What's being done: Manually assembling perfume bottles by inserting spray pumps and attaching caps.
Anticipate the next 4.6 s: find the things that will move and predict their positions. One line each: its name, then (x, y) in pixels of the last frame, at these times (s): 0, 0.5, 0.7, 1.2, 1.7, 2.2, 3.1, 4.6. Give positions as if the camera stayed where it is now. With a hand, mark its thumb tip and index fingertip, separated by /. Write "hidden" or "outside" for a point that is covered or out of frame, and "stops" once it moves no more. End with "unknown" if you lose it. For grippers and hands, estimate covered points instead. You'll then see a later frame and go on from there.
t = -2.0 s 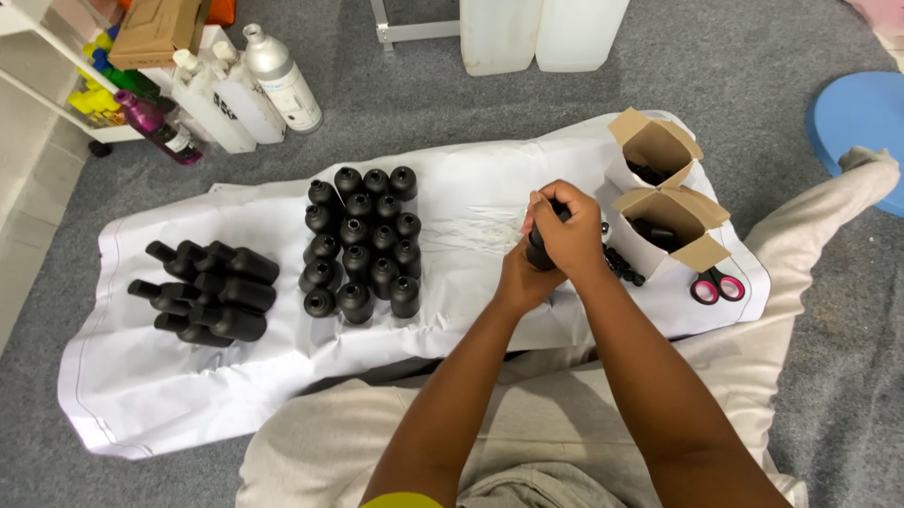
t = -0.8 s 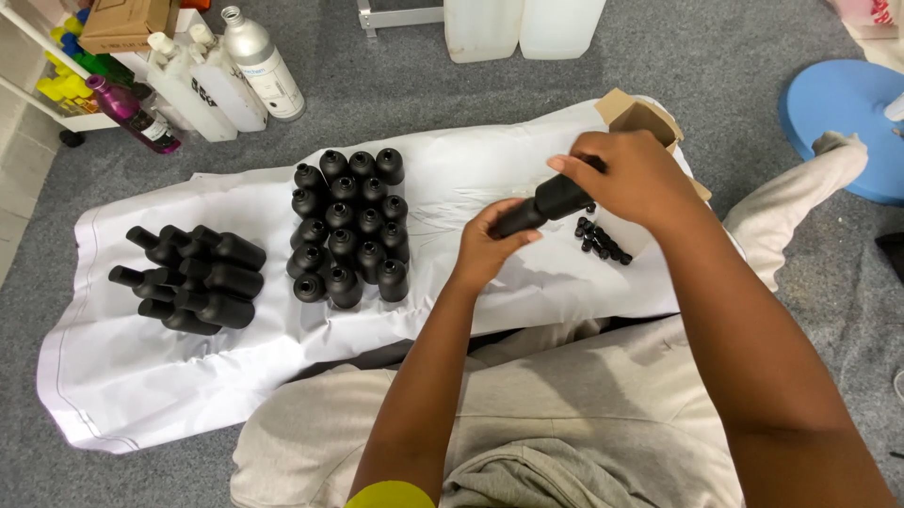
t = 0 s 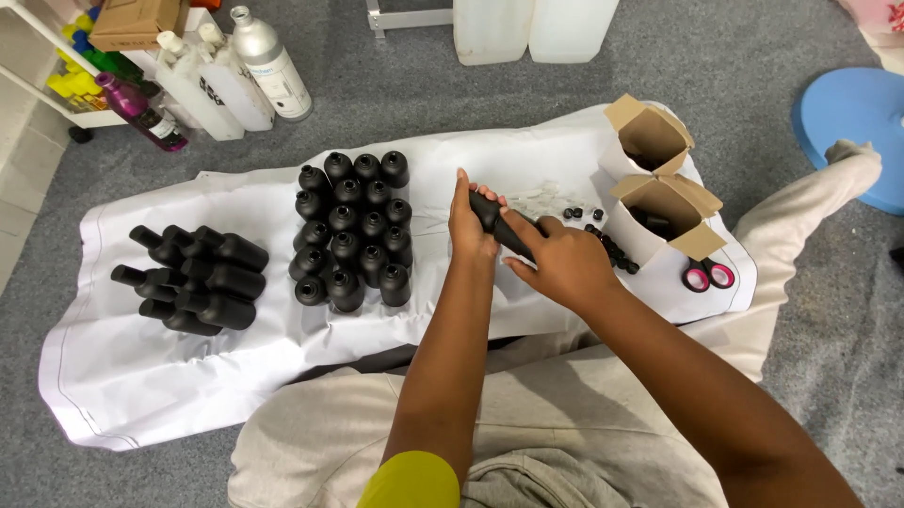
small black perfume bottle: (484, 210) (495, 201) (499, 193) (506, 191) (521, 192) (506, 217) (500, 244) (516, 235)
black cylindrical pressing tool: (520, 240) (527, 239) (532, 232) (534, 243) (536, 244) (527, 247) (524, 257) (531, 253)
left hand: (461, 170)/(472, 187) (482, 160)/(483, 176) (486, 149)/(487, 163) (501, 140)/(502, 152) (507, 143)/(517, 159) (492, 184)/(516, 171) (526, 208)/(521, 213) (522, 197)/(520, 225)
right hand: (513, 261)/(507, 212) (515, 244)/(520, 210) (514, 236)/(526, 214) (551, 218)/(530, 215) (527, 242)/(528, 217) (506, 260)/(518, 230) (501, 269)/(518, 242) (507, 262)/(527, 239)

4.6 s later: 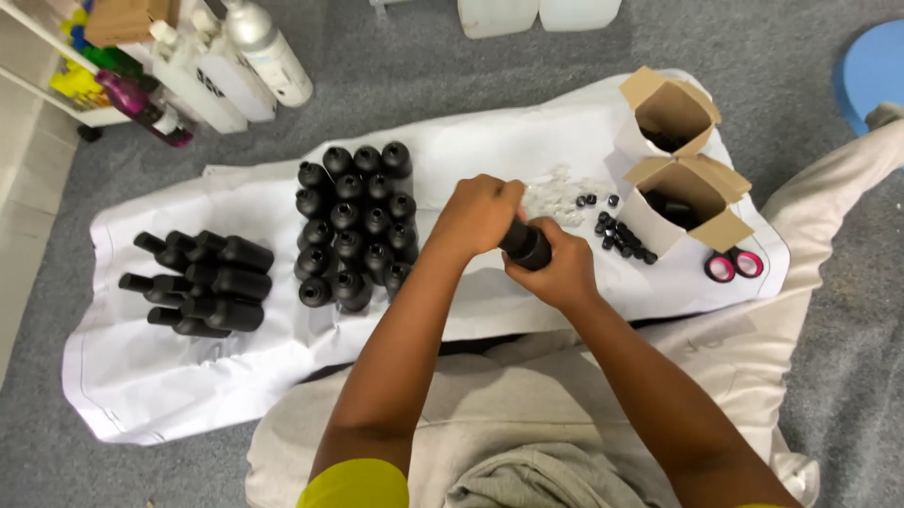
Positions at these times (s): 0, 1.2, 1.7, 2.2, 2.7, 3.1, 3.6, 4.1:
small black perfume bottle: (513, 234) (490, 194) (498, 186) (508, 193) (513, 194) (513, 199) stops
black cylindrical pressing tool: (531, 250) (544, 225) (548, 214) (582, 161) (561, 134) (535, 144) (522, 148) (527, 152)
left hand: (517, 194)/(517, 222) (473, 179)/(492, 184) (479, 169)/(505, 183) (495, 177)/(509, 187) (541, 201)/(528, 190) (540, 206)/(530, 199) (536, 209)/(526, 211) (531, 215)/(524, 214)
right hand: (506, 260)/(526, 235) (534, 230)/(556, 198) (538, 216)/(555, 188) (588, 162)/(618, 147) (571, 95)/(577, 107) (528, 105)/(545, 117) (510, 95)/(520, 103) (525, 100)/(531, 105)

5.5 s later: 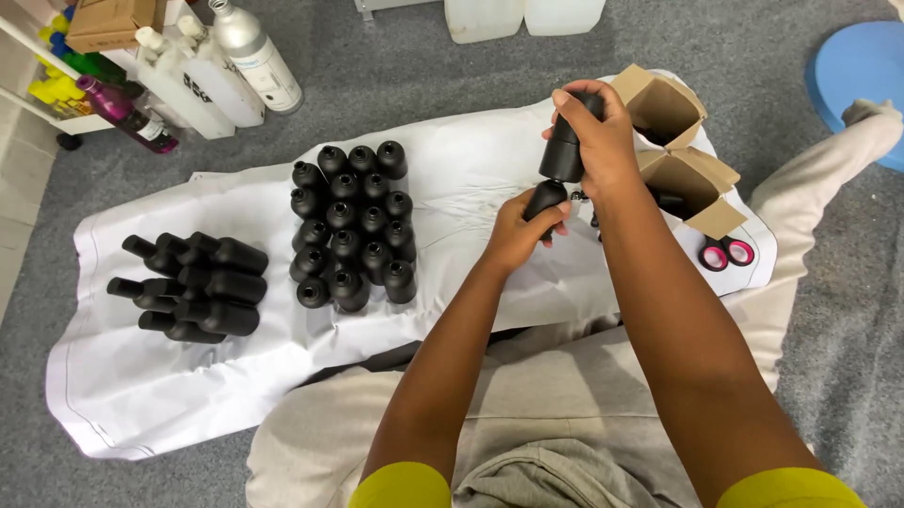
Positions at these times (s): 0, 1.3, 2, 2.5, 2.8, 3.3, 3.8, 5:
small black perfume bottle: (545, 202) (545, 227) (544, 224) (547, 223) (548, 222) (556, 227) (551, 231) (552, 222)
black cylindrical pressing tool: (569, 141) (548, 163) (550, 162) (553, 161) (549, 163) (566, 162) (562, 171) (560, 171)
left hand: (564, 209)/(565, 203) (570, 223)/(561, 223) (569, 224)/(563, 226) (570, 225)/(564, 228) (573, 224)/(566, 227) (574, 231)/(576, 224) (575, 233)/(574, 230) (576, 231)/(571, 235)
right hand: (562, 98)/(569, 89) (529, 142)/(545, 127) (536, 145)/(549, 130) (540, 144)/(554, 128) (549, 127)/(553, 126) (552, 122)/(551, 117) (547, 112)/(551, 135) (556, 114)/(546, 135)

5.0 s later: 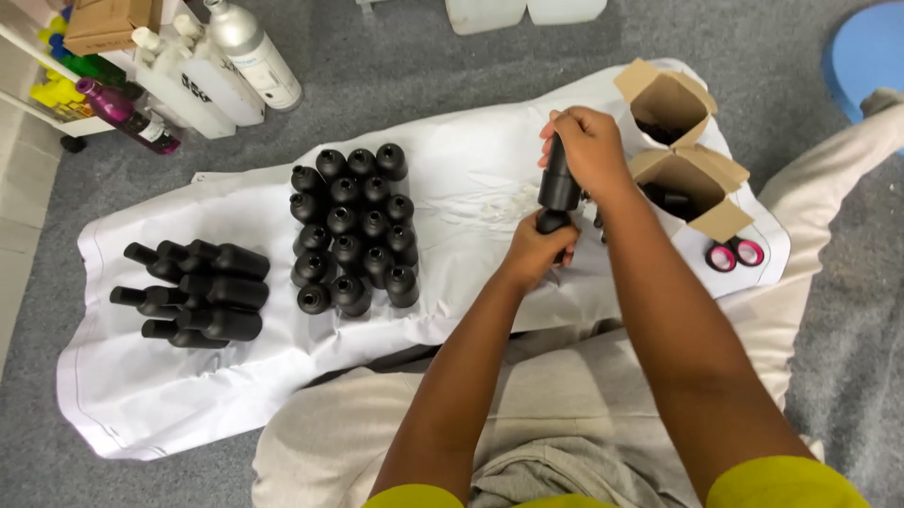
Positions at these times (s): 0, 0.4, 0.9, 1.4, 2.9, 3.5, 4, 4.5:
small black perfume bottle: (552, 226) (560, 230) (556, 237) (552, 236) (542, 238) stops
black cylindrical pressing tool: (561, 172) (576, 176) (575, 172) (561, 170) (555, 167) (556, 169) (548, 168) (542, 169)
open white cardboard box: (688, 192) (688, 192) (688, 192) (688, 192) (697, 185) (661, 204) (702, 216) (702, 216)
left hand: (577, 235)/(572, 238) (581, 241)/(575, 238) (578, 240)/(581, 231) (572, 234)/(576, 224) (526, 193)/(561, 193) (524, 193)/(562, 190) (513, 185)/(562, 199) (558, 225)/(553, 226)
right hand: (555, 113)/(546, 135) (574, 139)/(553, 142) (563, 133)/(562, 129) (551, 125)/(542, 130) (651, 208)/(673, 214) (642, 172)/(675, 164) (548, 121)/(531, 112) (527, 116)/(532, 135)

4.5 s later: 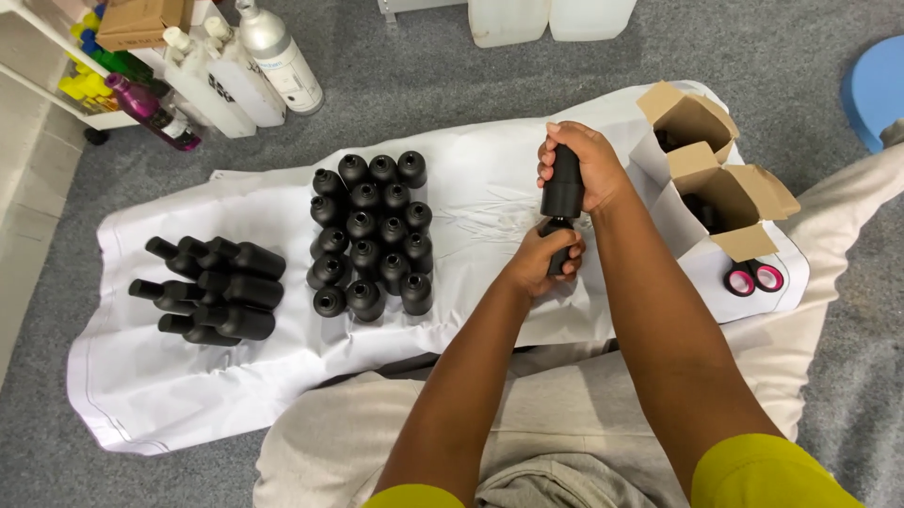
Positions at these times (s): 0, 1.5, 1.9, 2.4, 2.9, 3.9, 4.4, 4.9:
small black perfume bottle: (557, 244) (572, 235) (562, 220) (566, 223) (566, 224) (555, 229) stops
black cylindrical pressing tool: (564, 178) (662, 118) (667, 131) (606, 149) (594, 158) (562, 173) (567, 180) (602, 165)
left hand: (577, 233)/(571, 234) (582, 247)/(588, 207) (591, 235)/(563, 197) (587, 237)/(568, 205) (589, 233)/(566, 203) (578, 239)/(570, 234) (577, 243)/(571, 240) (580, 245)/(574, 222)
right hand: (551, 124)/(555, 143) (712, 77)/(711, 46) (723, 85)/(704, 81) (639, 97)/(636, 96) (612, 110)/(612, 110) (543, 142)/(548, 141) (552, 149)/(563, 140) (611, 119)/(618, 116)

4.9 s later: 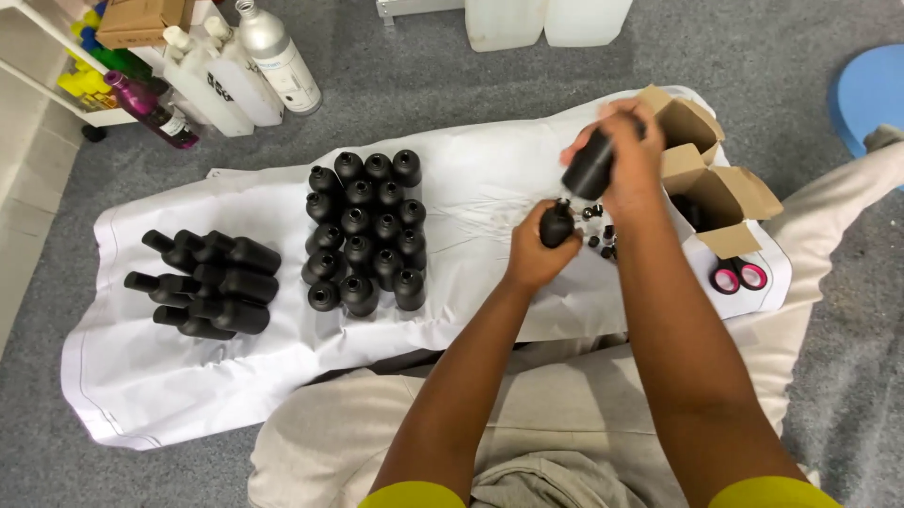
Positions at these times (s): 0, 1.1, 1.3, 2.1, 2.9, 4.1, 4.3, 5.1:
small black perfume bottle: (557, 224) (514, 195) (513, 183) (522, 198) (530, 200) (528, 212) (536, 198) (523, 194)
black cylindrical pressing tool: (599, 158) (625, 163) (619, 168) (602, 148) (613, 163) (623, 161) stops
left hand: (577, 237)/(571, 215) (489, 188)/(514, 173) (485, 169)/(518, 159) (521, 194)/(523, 174) (518, 191)/(530, 179) (502, 181)/(536, 196) (507, 180)/(541, 189) (543, 206)/(517, 176)
right hand: (608, 112)/(616, 110) (607, 147)/(637, 124) (604, 152)/(631, 130) (597, 150)/(605, 119) (622, 164)/(616, 143) (537, 186)/(531, 176) (550, 166)/(549, 167) (571, 243)/(562, 231)

